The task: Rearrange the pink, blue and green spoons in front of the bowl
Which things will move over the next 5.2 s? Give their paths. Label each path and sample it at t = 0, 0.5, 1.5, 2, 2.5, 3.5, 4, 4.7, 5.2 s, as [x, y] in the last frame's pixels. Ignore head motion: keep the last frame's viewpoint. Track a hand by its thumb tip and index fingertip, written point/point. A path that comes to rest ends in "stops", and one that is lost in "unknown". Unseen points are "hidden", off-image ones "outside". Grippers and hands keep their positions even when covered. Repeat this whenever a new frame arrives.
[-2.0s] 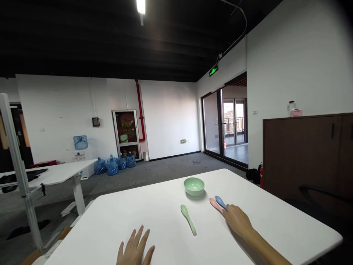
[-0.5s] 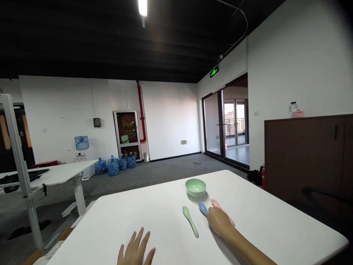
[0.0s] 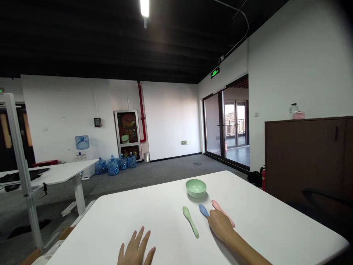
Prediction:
pink spoon: [222, 211] [222, 211] hidden hidden [221, 210] [196, 214] [194, 217] [198, 219] [198, 219]
green spoon: [191, 221] [191, 221] [191, 221] [191, 221] [191, 221] [191, 221] [191, 221] [188, 215] [188, 213]
right hand: [209, 220]/[211, 227] [209, 208]/[211, 210] [208, 216]/[207, 204] [207, 216]/[207, 205] [219, 207]/[226, 217] [198, 213]/[200, 221] [196, 216]/[198, 223] [193, 219]/[192, 217] [195, 217]/[194, 220]

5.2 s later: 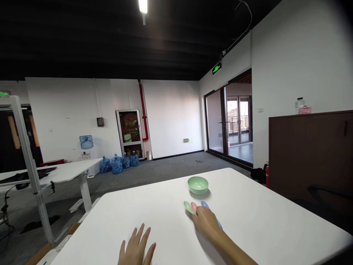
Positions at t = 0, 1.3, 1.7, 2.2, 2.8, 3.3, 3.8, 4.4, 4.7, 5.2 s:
green spoon: [190, 210] [224, 205] stops
right hand: [197, 214]/[196, 216] [231, 208]/[230, 213] [230, 207]/[232, 213] [220, 203]/[221, 205] [209, 216]/[209, 203] [213, 216]/[212, 205] [212, 217]/[211, 206] [213, 216]/[212, 206] [205, 209]/[206, 213] [204, 220]/[200, 220]

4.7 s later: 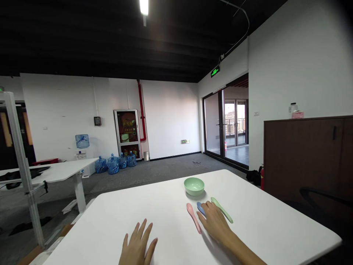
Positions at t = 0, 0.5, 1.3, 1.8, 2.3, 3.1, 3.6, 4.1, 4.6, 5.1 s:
pink spoon: [194, 217] [193, 213] [193, 185] [194, 190] stops
right hand: [200, 210]/[202, 213] [200, 221]/[195, 221] [195, 184]/[196, 189] [195, 188]/[197, 191] [194, 189]/[197, 191] [204, 207]/[205, 197] [205, 222]/[205, 209] [204, 224]/[204, 210] [203, 223]/[204, 210] [201, 209]/[200, 202]

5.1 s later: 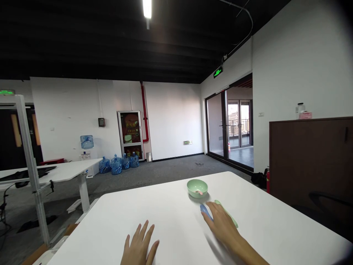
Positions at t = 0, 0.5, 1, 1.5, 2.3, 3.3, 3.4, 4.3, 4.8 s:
pink spoon: [200, 192] [197, 190] [196, 190] [199, 185] [219, 198] [230, 207] stops
green spoon: [228, 214] [228, 214] [228, 214] [228, 214] [228, 214] [228, 214] [228, 214] [228, 214] [221, 208]
right hand: [205, 211]/[204, 205] [198, 188]/[200, 191] [197, 191]/[199, 190] [203, 186]/[205, 191] [226, 203]/[231, 214] [237, 210]/[238, 220] [237, 211]/[238, 220] [227, 203]/[232, 215] [229, 212]/[223, 205]

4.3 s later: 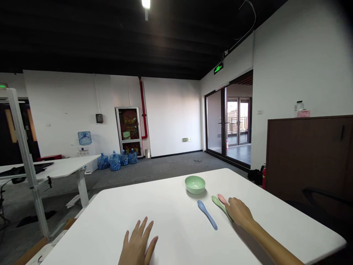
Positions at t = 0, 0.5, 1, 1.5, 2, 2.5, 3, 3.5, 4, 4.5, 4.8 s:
green spoon: [221, 206] [218, 203] [213, 200] [187, 207] [185, 213] [185, 213] [188, 219] stops
right hand: [224, 198]/[228, 210] [225, 207]/[219, 201] [219, 204]/[218, 208] [192, 209]/[193, 212] [192, 218]/[189, 221] [189, 218]/[189, 220] [196, 203]/[196, 198] [210, 208]/[210, 198] [211, 210]/[211, 200] [212, 209]/[212, 200] [224, 202]/[222, 201]

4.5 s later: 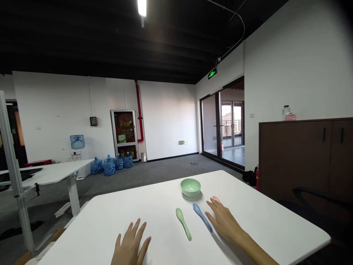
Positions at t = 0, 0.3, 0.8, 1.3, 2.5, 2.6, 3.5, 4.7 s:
pink spoon: [216, 199] [216, 199] [220, 204] [201, 186] [191, 189] stops
right hand: [207, 212]/[207, 203] [219, 204]/[218, 203] [224, 208]/[227, 214] [208, 190]/[209, 195] [193, 186]/[197, 190] [194, 184]/[197, 189] [206, 212]/[208, 201] [198, 190]/[200, 191]

